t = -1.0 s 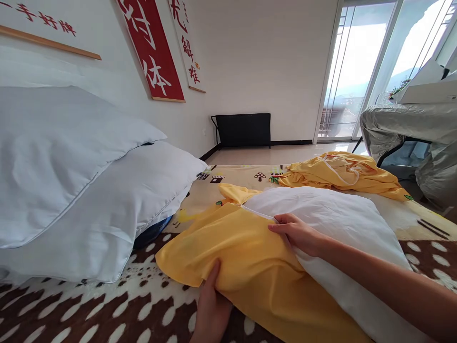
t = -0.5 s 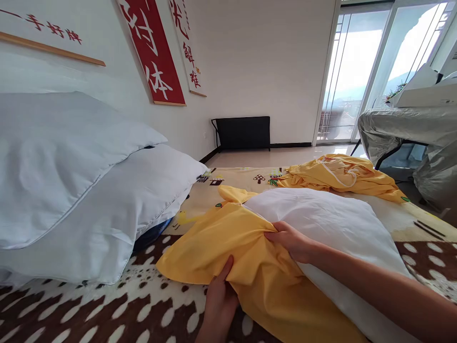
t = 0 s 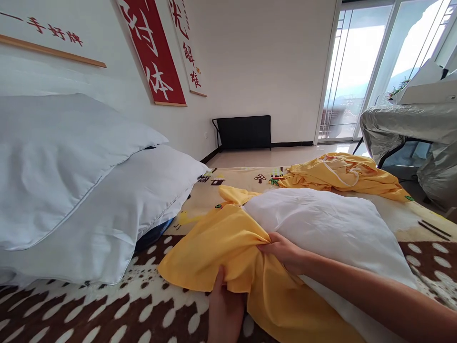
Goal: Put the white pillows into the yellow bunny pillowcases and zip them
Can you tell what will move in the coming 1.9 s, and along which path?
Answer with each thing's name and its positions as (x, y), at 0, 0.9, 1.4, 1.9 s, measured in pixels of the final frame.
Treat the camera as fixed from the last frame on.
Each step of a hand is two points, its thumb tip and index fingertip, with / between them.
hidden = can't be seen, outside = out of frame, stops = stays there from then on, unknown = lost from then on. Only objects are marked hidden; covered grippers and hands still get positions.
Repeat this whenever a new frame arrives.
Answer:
yellow pillowcase with carrot print: (239, 255) (232, 252) (228, 250) (245, 256)
left hand: (227, 269)/(231, 259) (234, 277)/(234, 258) (243, 262)/(236, 253) (210, 243)/(204, 235)
right hand: (253, 247)/(251, 251) (247, 269)/(257, 270) (244, 260)/(252, 263) (286, 234)/(288, 245)

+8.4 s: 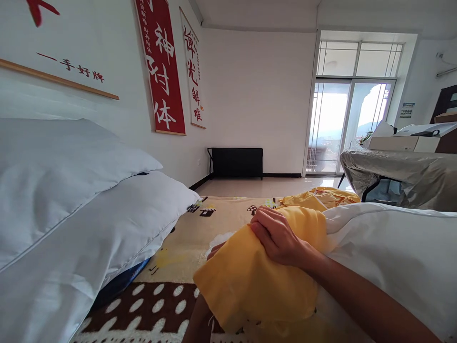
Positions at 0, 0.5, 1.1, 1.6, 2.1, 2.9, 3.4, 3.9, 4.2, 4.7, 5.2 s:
yellow pillowcase with carrot print: (261, 274) (264, 276) (271, 271) (263, 264) (269, 270) (269, 271) (271, 274) (273, 264) (265, 258) (272, 264) (273, 262)
right hand: (253, 224)/(259, 236) (245, 251)/(269, 245) (250, 227)/(258, 235) (259, 213)/(261, 213) (240, 221)/(251, 228) (245, 220)/(257, 224) (242, 240)/(265, 237) (249, 205)/(264, 213) (249, 209)/(262, 212) (242, 207)/(240, 215) (250, 204)/(255, 211)

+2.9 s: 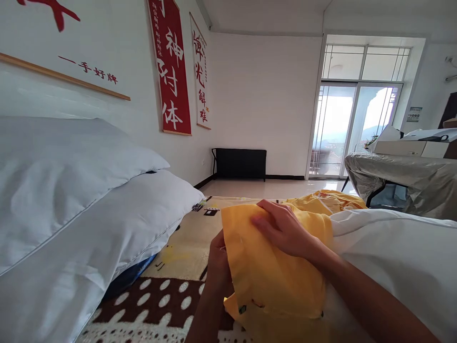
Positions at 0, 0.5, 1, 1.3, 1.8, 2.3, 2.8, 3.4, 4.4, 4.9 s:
yellow pillowcase with carrot print: (275, 269) (277, 271) (279, 262) (271, 256) (278, 262) (278, 260) (275, 267) (266, 274) (265, 287) (262, 282)
left hand: (247, 242)/(241, 242) (228, 246)/(225, 241) (248, 237)/(242, 252) (241, 232)/(234, 243) (260, 247)/(256, 235) (261, 250)/(258, 232) (241, 236)/(243, 238) (225, 242)/(218, 247) (221, 236)/(220, 233) (226, 237)/(221, 246)
right hand: (252, 219)/(263, 223) (250, 237)/(272, 235) (256, 205)/(271, 213) (256, 208)/(268, 212) (250, 205)/(247, 214) (257, 203)/(261, 210) (251, 207)/(260, 217) (244, 228)/(251, 226) (234, 236)/(232, 240) (239, 226)/(235, 232)

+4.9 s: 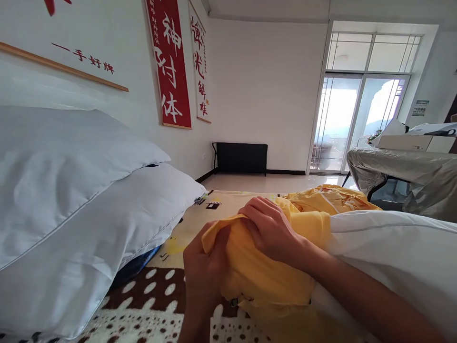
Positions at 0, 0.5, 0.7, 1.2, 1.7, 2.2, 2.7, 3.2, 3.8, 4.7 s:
yellow pillowcase with carrot print: (268, 272) (265, 277) (267, 272) (281, 258) (281, 253) (281, 262) (275, 270) (286, 259) (292, 234) (267, 271)
left hand: (231, 228)/(225, 237) (238, 227)/(230, 234) (234, 224)/(226, 239) (266, 244)/(262, 240) (257, 229)/(250, 240) (255, 230)/(248, 236) (232, 228)/(230, 242) (266, 253)/(261, 251) (272, 240)/(269, 238) (233, 231)/(222, 223)
right hand: (244, 217)/(240, 223) (237, 221)/(240, 231) (239, 226)/(241, 230) (273, 208)/(259, 206) (266, 196)/(268, 204) (255, 212)/(254, 216) (239, 221)/(250, 225) (263, 196)/(258, 201) (289, 174)/(279, 172) (225, 230)/(221, 230)

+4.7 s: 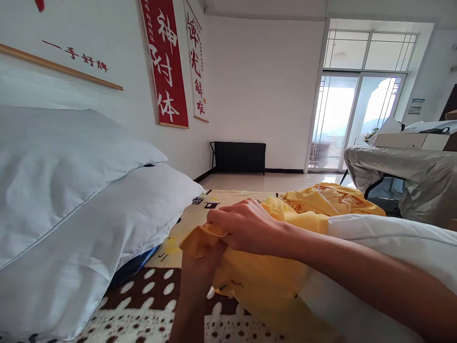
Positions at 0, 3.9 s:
yellow pillowcase with carrot print: (264, 270) (314, 204)
white pillow: (382, 272) (314, 262)
right hand: (221, 230)/(218, 230) (348, 247)/(342, 248)

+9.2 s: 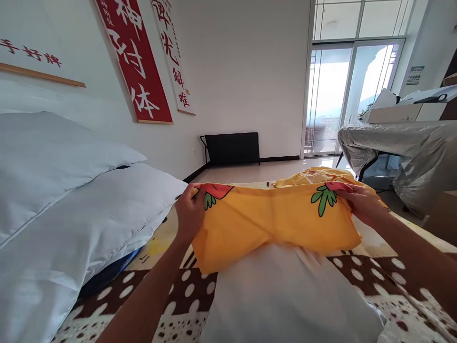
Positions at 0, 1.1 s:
white pillow: (286, 300) (282, 285)

